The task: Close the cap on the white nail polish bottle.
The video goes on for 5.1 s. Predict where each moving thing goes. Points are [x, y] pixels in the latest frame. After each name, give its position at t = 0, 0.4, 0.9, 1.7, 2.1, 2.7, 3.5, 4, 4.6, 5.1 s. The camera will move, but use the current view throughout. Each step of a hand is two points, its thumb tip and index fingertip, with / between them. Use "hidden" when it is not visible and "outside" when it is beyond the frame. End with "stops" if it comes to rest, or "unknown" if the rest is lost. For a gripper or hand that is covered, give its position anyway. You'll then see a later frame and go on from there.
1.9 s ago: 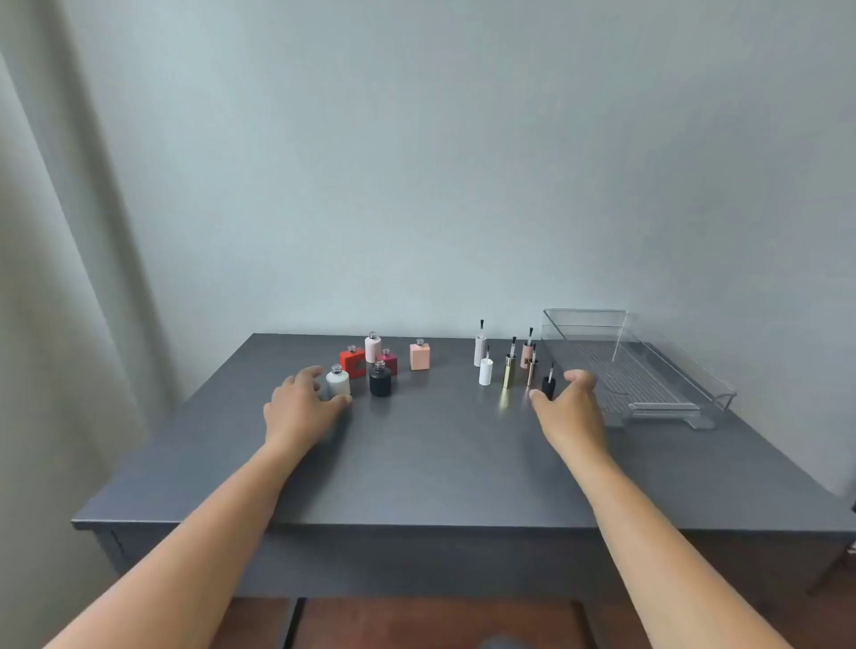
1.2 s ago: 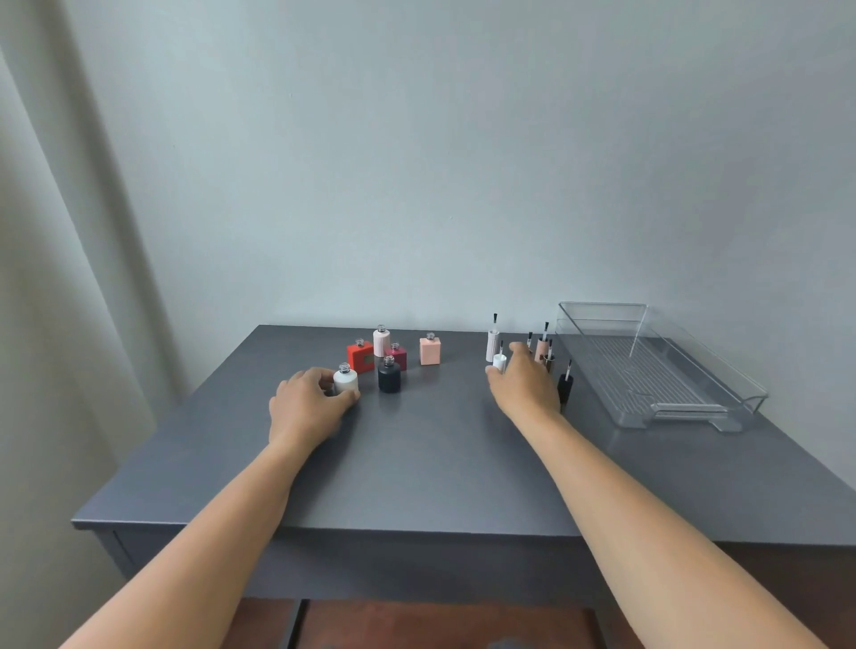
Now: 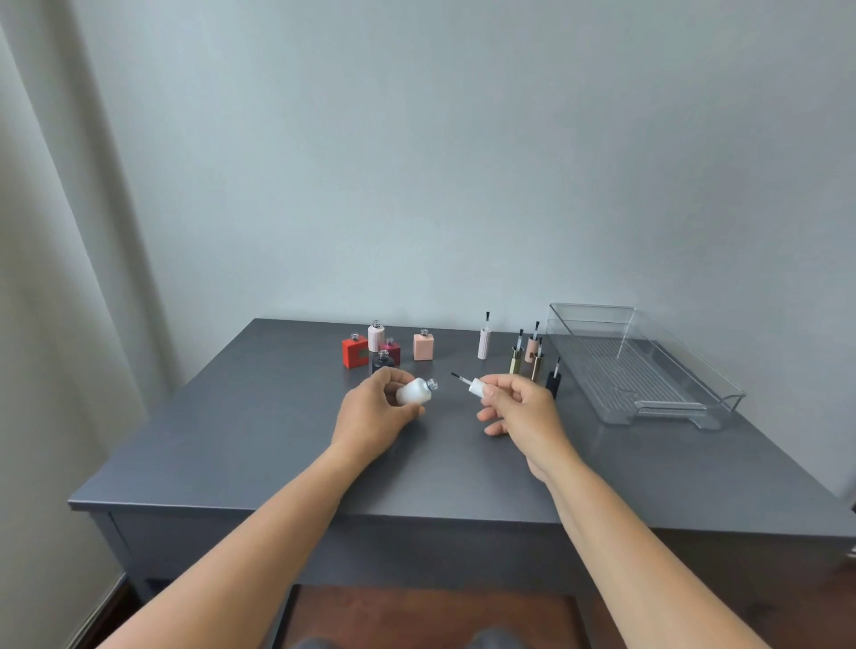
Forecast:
white nail polish bottle: [415, 392] [417, 395] [424, 399] [420, 398] [421, 397] [422, 398] [423, 398] [424, 398] stops
white brush cap: [477, 388] [470, 397] [458, 395] [451, 394] [453, 393] [454, 394] [455, 396] [456, 395] [459, 401] [459, 402]
right hand: [488, 391]/[480, 386] [479, 394]/[469, 389] [468, 400]/[461, 383] [461, 382]/[459, 393] [453, 383]/[460, 367] [447, 391]/[456, 368] [453, 399]/[449, 384] [449, 403]/[446, 379] [456, 402]/[451, 397] [454, 401]/[448, 398]

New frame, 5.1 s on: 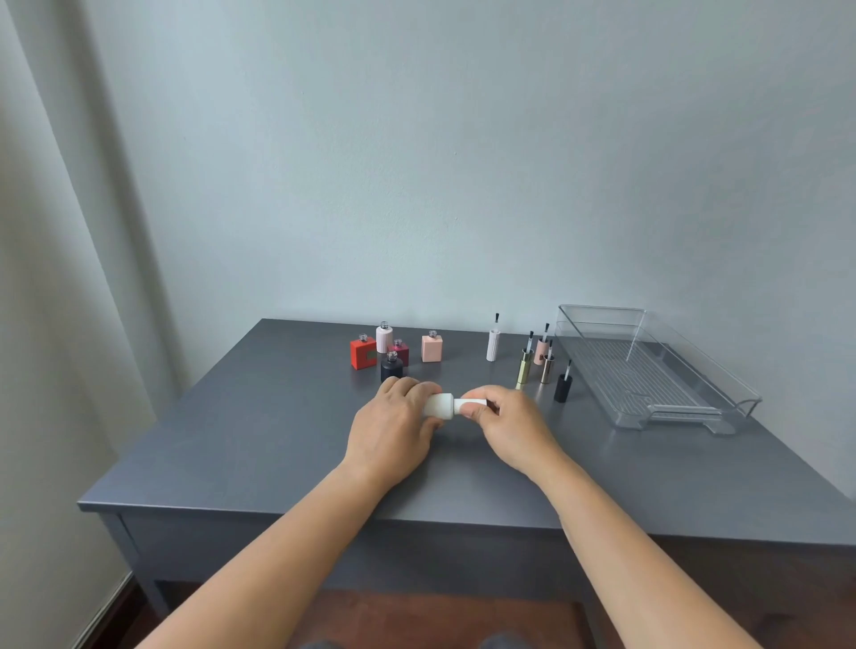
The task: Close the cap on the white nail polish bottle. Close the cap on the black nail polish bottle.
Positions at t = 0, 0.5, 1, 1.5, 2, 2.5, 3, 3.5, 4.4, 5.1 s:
white nail polish bottle: [439, 405] [374, 375] [342, 384] stops
white brush cap: [469, 404] [379, 345] [336, 358] stops
black nail polish bottle: [392, 368] [392, 368] [392, 368] [392, 368] [396, 368] [426, 378] [423, 386] stops
black brush cap: [563, 388] [563, 388] [561, 384] [516, 384] [488, 385] [480, 370] [476, 377] [469, 378] [463, 383] [463, 381]
left hand: [440, 415]/[437, 388] [382, 372]/[377, 368] [351, 383]/[335, 377] [369, 366]/[361, 350] [405, 379]/[386, 341] [436, 390]/[426, 353] [426, 403]/[425, 375] [426, 402]/[430, 372] [432, 401]/[436, 372] [432, 401]/[437, 370]
right hand: [464, 404]/[458, 400] [550, 380]/[565, 383] [556, 386]/[558, 399] [511, 377]/[516, 386] [482, 383]/[484, 386] [490, 372]/[474, 360] [487, 375]/[477, 370] [476, 383]/[469, 363] [463, 387]/[467, 369] [468, 384]/[469, 370]

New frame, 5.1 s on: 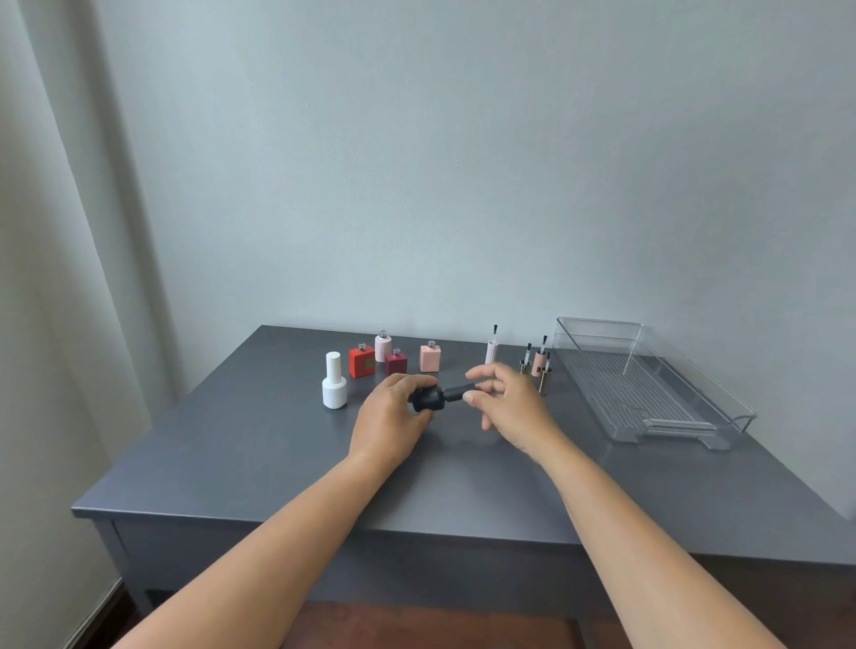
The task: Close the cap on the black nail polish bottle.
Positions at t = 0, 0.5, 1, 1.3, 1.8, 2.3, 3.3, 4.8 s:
black nail polish bottle: [427, 399] [425, 399] [427, 398] [429, 400] [429, 400] [430, 401] [439, 408] [346, 412]
black brush cap: [460, 392] [459, 392] [457, 396] [461, 396] [461, 396] [462, 397] [459, 409] [349, 387]
left hand: [429, 411]/[435, 380] [428, 412]/[433, 379] [430, 414]/[434, 380] [432, 413]/[437, 380] [433, 414]/[436, 380] [431, 413]/[436, 380] [434, 418]/[442, 389] [353, 419]/[345, 396]
right hand: [466, 395]/[466, 381] [454, 393]/[463, 372] [461, 376]/[466, 397] [462, 395]/[458, 392] [457, 398]/[456, 390] [454, 405]/[456, 379] [461, 402]/[459, 413] [517, 372]/[514, 378]

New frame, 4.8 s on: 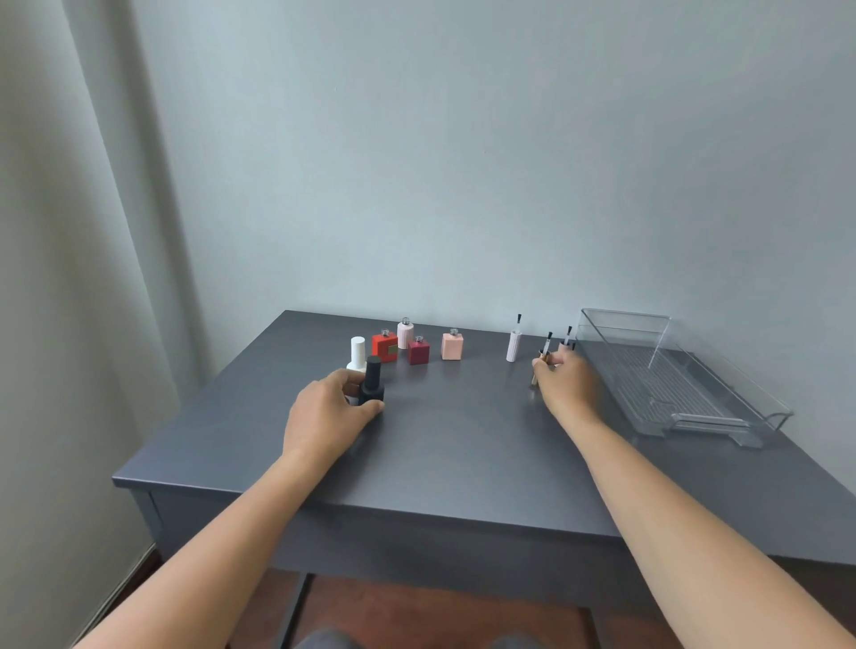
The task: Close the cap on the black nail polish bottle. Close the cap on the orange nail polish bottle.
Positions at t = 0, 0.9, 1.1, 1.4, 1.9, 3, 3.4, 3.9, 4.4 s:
orange square nail polish bottle: [385, 348] [385, 348] [385, 348] [386, 348] [391, 306] [459, 359] [456, 360] [466, 366] [464, 369]
gold brush cap: [539, 368] [507, 362] [499, 355] [490, 346] [488, 337] [516, 352] [512, 355] [503, 357] [499, 360]
left hand: [377, 404]/[369, 381] [371, 308]/[369, 303] [383, 332]/[365, 329] [386, 350]/[371, 344] [391, 308]/[380, 307] [462, 369]/[462, 355] [467, 369]/[466, 362] [483, 376]/[482, 369] [481, 378]/[474, 371]
right hand: [540, 363]/[537, 369] [506, 353]/[510, 361] [498, 344]/[502, 355] [488, 337]/[493, 344] [484, 328]/[491, 335] [527, 352]/[516, 346] [522, 353]/[511, 344] [502, 358]/[497, 340] [500, 355]/[503, 352]

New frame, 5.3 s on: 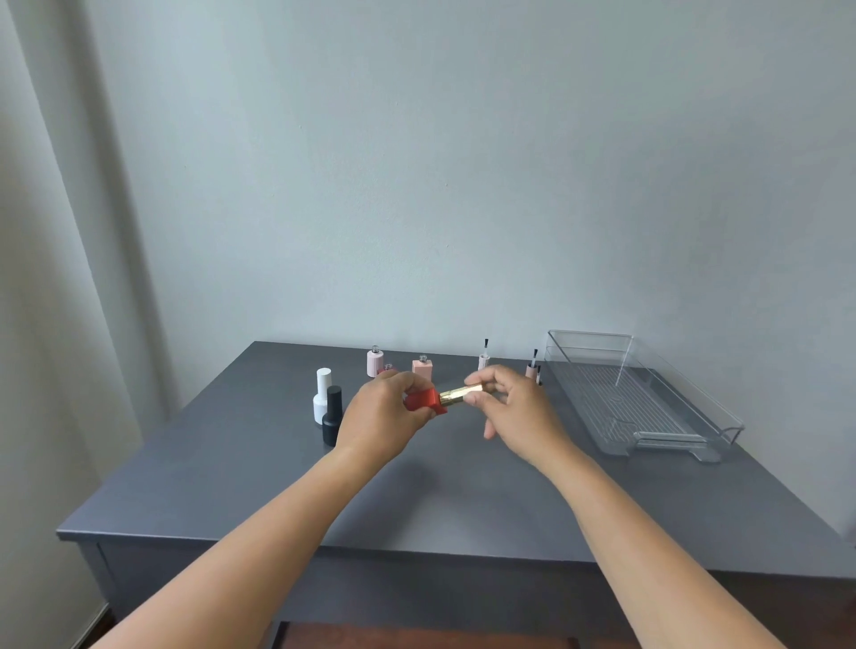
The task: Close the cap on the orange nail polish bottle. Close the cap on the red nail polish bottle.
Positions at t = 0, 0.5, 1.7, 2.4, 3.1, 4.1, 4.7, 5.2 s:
orange square nail polish bottle: [424, 400] [426, 408] [444, 433] [431, 434] [396, 421] [365, 422] [373, 419] [373, 419]
gold brush cap: [461, 393] [458, 393] [464, 405] [452, 398] [401, 386] [365, 388] [369, 379] [369, 379]
rose gold brush cap: [534, 390] [534, 390] [534, 390] [534, 393] [534, 396] [534, 393] [514, 382] [481, 363]
left hand: [440, 408]/[434, 395] [432, 415]/[435, 400] [452, 436]/[446, 429] [432, 436]/[435, 419] [391, 423]/[393, 407] [364, 415]/[353, 393] [391, 357]/[387, 344] [388, 384]/[372, 374]
right hand: [467, 393]/[466, 385] [459, 386]/[460, 373] [466, 382]/[459, 391] [477, 392]/[476, 393] [529, 395]/[533, 409] [533, 397]/[533, 410] [511, 387]/[514, 395] [476, 368]/[478, 372]

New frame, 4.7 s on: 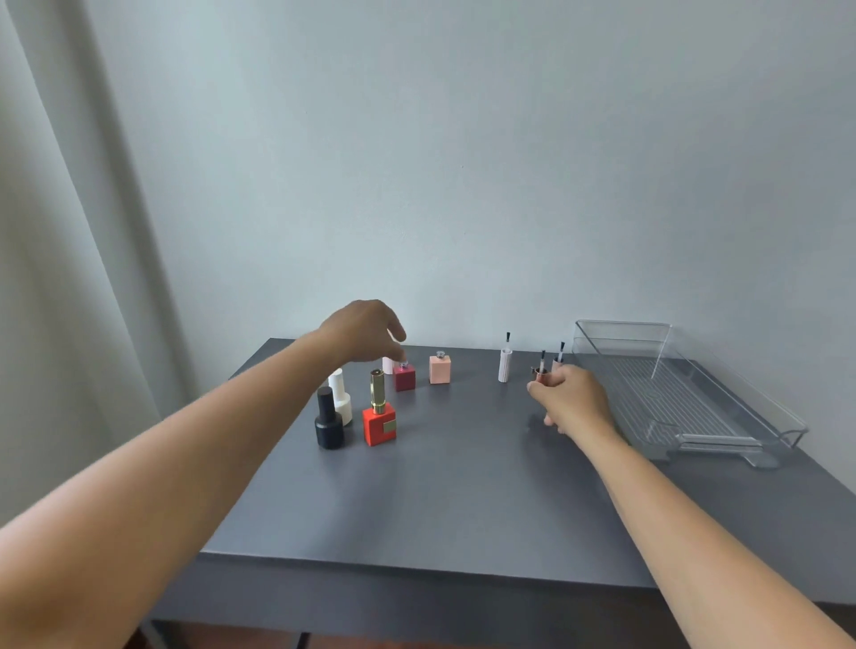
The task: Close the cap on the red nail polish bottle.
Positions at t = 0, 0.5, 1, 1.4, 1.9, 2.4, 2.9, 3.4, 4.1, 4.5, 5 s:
dark red nail polish bottle: [404, 379] [405, 378] [414, 322] [443, 311] [434, 370] [433, 375] [435, 379] [450, 392] [450, 412] stops
rose gold brush cap: [539, 379] [502, 358] [501, 338] [524, 309] [500, 353] [494, 363] [481, 370] [486, 388] [482, 406] [474, 408] [471, 406]
left hand: [405, 356]/[402, 341] [404, 383]/[387, 372] [407, 329]/[397, 328] [445, 318]/[437, 306] [441, 380]/[426, 369] [441, 387]/[430, 373] [445, 389]/[443, 368] [460, 405]/[459, 381] [460, 420]/[458, 402] stops
right hand: [535, 385]/[539, 394] [496, 366]/[499, 370] [511, 343]/[497, 353] [539, 307]/[526, 304] [512, 334]/[502, 346] [506, 345]/[496, 358] [493, 368]/[485, 347] [493, 365]/[491, 367] [494, 376]/[493, 419] [486, 400]/[482, 400] [481, 395]/[483, 383]

